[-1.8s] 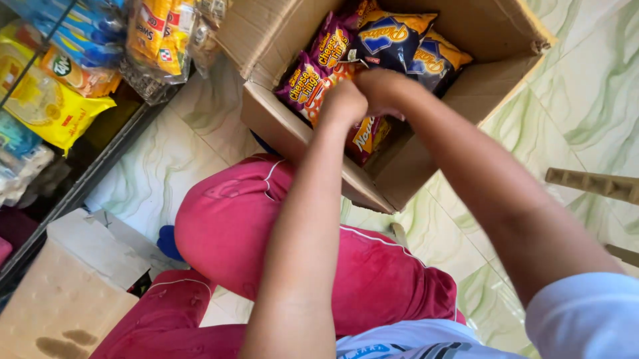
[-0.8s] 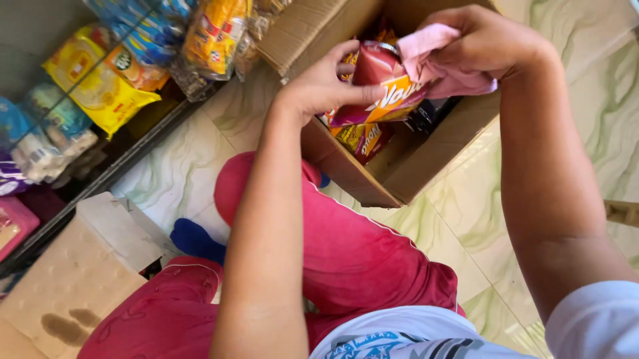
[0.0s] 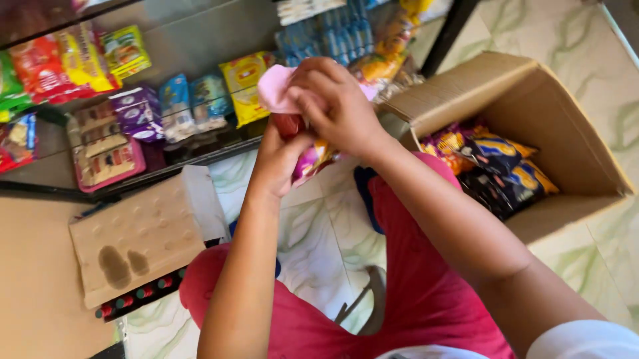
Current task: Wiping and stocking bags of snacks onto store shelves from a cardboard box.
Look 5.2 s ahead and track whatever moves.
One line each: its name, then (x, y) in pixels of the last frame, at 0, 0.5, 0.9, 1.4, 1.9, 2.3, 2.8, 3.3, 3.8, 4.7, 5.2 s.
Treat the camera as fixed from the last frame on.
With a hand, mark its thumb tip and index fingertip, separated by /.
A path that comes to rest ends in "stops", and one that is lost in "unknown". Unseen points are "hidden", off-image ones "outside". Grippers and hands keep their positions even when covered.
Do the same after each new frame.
pink cloth: (280, 88) (249, 113) (254, 67) (262, 103) (294, 81) (302, 70) (312, 118) outside outside outside (484, 125)
Nova chips bag: (310, 145) (243, 143) (231, 119) (228, 115) (291, 137) (287, 130) (254, 122) outside outside outside outside
left hand: (314, 127)/(305, 100) (236, 124)/(236, 108) (210, 122)/(215, 106) (221, 113)/(218, 99) (287, 143)/(270, 105) (289, 141)/(269, 110) (245, 121)/(238, 118) outside outside (391, 15)/outside (459, 120)/(462, 106)
right hand: (302, 98)/(299, 84) (269, 100)/(258, 83) (261, 84)/(265, 71) (268, 119)/(261, 95) (287, 73)/(297, 83) (306, 46)/(308, 67) (294, 137)/(290, 92) outside outside outside (470, 122)/(477, 99)

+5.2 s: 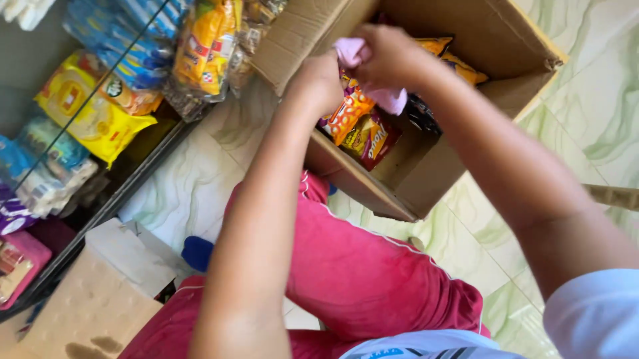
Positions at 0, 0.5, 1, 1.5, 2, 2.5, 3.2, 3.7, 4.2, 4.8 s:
pink cloth: (371, 75) (337, 84) (392, 48) (312, 41) (167, 95) (79, 206) (82, 254) (115, 234) (132, 152) (109, 169)
purple-orange cheese rings bag: (346, 110) (344, 120) (356, 101) (279, 63) (176, 179) (131, 242) (135, 245) (133, 241) (127, 233) (129, 234)
left hand: (341, 85)/(337, 64) (337, 109)/(331, 101) (358, 64)/(310, 49) (328, 87)/(288, 48) (211, 197)/(158, 145) (162, 246)/(99, 205) (160, 244)/(113, 213) (149, 245)/(109, 211) (151, 239)/(105, 211) (147, 241)/(103, 217)
right hand: (354, 79)/(352, 46) (333, 116)/(344, 76) (375, 64)/(383, 29) (320, 87)/(311, 43) (174, 76)/(167, 64) (23, 181)/(91, 190) (14, 238)/(55, 230) (49, 229)/(84, 204) (73, 103)/(107, 127) (42, 134)/(89, 149)

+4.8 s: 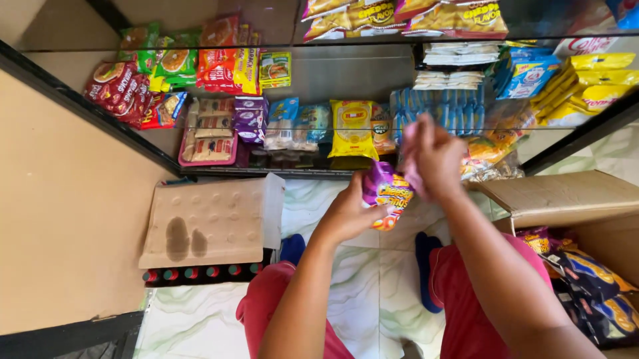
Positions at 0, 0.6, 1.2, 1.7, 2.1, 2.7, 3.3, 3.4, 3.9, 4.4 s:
pink cloth: (411, 158) (320, 144) (289, 94) (313, 127) (303, 114) (258, 82) (295, 96) (331, 112) (543, 218) (549, 274)
purple-orange cheese rings bag: (386, 195) (273, 83) (245, 14) (237, 10) (241, 15) (203, 14) (201, 17) (201, 17) hidden hidden
purple-orange cheese rings bag: (534, 240) (534, 240) (534, 240) (534, 240) (534, 240) (534, 240) (534, 240) (534, 240) (534, 240) (570, 227)
left hand: (389, 209)/(369, 174) (265, 76)/(238, 76) (249, 49)/(228, 6) (254, 58)/(232, 3) (251, 56)/(241, 9) (207, 52)/(199, 4) (261, 49)/(257, 19) (297, 65)/(303, 40) (522, 172)/(530, 161) (558, 239)/(556, 230)
right hand: (422, 120)/(412, 141) (301, 116)/(305, 82) (263, 45)/(268, 9) (283, 92)/(290, 60) (270, 83)/(267, 16) (231, 28)/(237, 13) (279, 39)/(280, 34) (316, 56)/(317, 52) (530, 172)/(529, 171) (542, 237)/(560, 224)

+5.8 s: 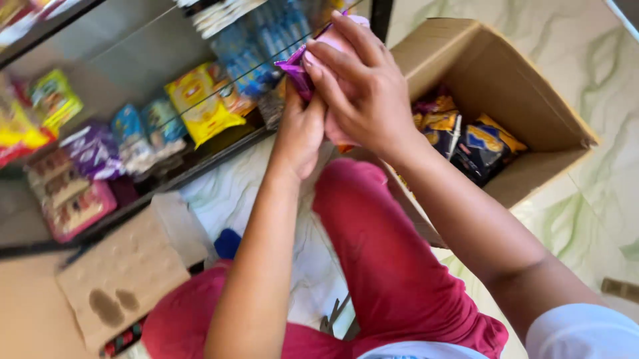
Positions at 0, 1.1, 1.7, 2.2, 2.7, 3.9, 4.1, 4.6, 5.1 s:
pink cloth: (341, 45) (233, 156) (256, 98) (253, 137) (197, 190) (95, 129) (111, 137) (36, 105) (30, 49)
purple-orange cheese rings bag: (302, 72) (223, 175) (222, 171) (234, 173) (118, 173) outside outside outside outside
left hand: (322, 77)/(319, 58) (269, 183)/(214, 145) (244, 185)/(218, 161) (251, 188)/(227, 158) (135, 160)/(130, 144) outside outside outside outside
right hand: (334, 63)/(331, 39) (200, 106)/(219, 123) (243, 47)/(252, 80) (225, 81)/(244, 102) (176, 195)/(140, 151) (15, 95)/outside (24, 103)/(16, 74) outside outside

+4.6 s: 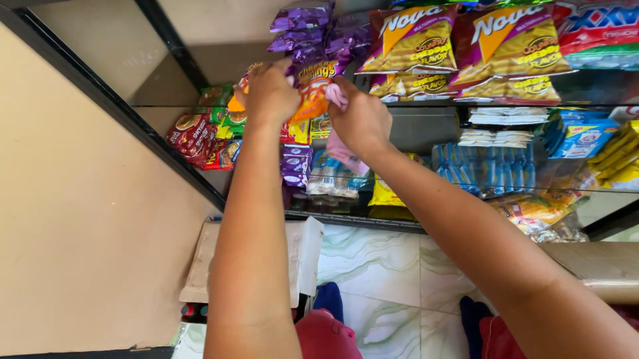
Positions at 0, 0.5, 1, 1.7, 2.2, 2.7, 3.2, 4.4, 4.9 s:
pink cloth: (342, 142) (386, 120) (390, 114) (444, 213) outside outside outside (442, 271) (472, 218)
purple-orange cheese rings bag: (248, 86) (262, 75) (264, 76) (322, 116) (322, 116) (322, 116) (322, 116) (322, 116) hidden
purple-orange cheese rings bag: (313, 86) (317, 77) (333, 72) (357, 87) (357, 87) (357, 87) (357, 87) (357, 87) hidden
purple-orange cheese rings bag: (610, 339) (610, 339) (610, 339) (610, 339) (610, 339) (610, 339) outside (444, 292) (414, 263)
left hand: (295, 80)/(290, 57) (294, 92)/(298, 74) (312, 89)/(308, 71) (411, 169)/(406, 153) outside (629, 355)/(632, 349) outside/(594, 302) (449, 290)/(440, 226) (421, 278)/(413, 237)
right hand: (331, 102)/(335, 79) (325, 113)/(317, 78) (336, 101)/(332, 71) (435, 193)/(435, 157) outside (613, 349)/(621, 335) (634, 353)/outside (454, 213)/(457, 225) (498, 185)/(490, 203)

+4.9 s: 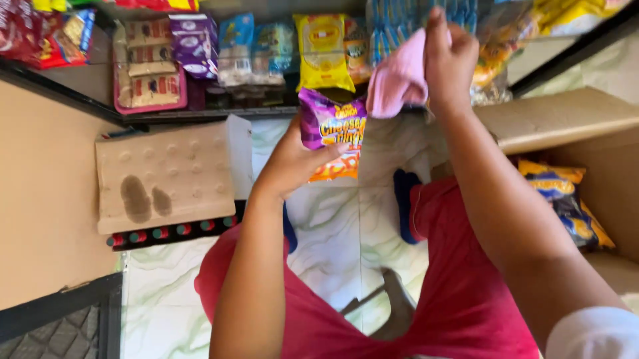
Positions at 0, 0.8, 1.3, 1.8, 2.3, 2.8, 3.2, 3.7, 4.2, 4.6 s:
pink cloth: (397, 78) (383, 119) (361, 149) (403, 96) (389, 117) (377, 127) (395, 114) (373, 135) (423, 92) (353, 127)
purple-orange cheese rings bag: (334, 135) (363, 147) (353, 174) (347, 149) (358, 149) (355, 147) (373, 154) (366, 157) (329, 133) (246, 63)
left hand: (350, 155)/(336, 112) (370, 153)/(364, 117) (375, 167)/(370, 130) (361, 160)/(355, 119) (371, 156)/(365, 118) (364, 154)/(362, 116) (379, 158)/(375, 116) (372, 166)/(367, 124) (346, 139)/(337, 107) (265, 61)/(250, 44)
right hand: (424, 28)/(415, 56) (376, 62)/(391, 89) (346, 107)/(361, 118) (410, 47)/(403, 72) (382, 59)/(390, 87) (365, 76)/(370, 106) (394, 52)/(391, 91) (366, 89)/(376, 107) (430, 41)/(428, 65) (322, 118)/(319, 60)

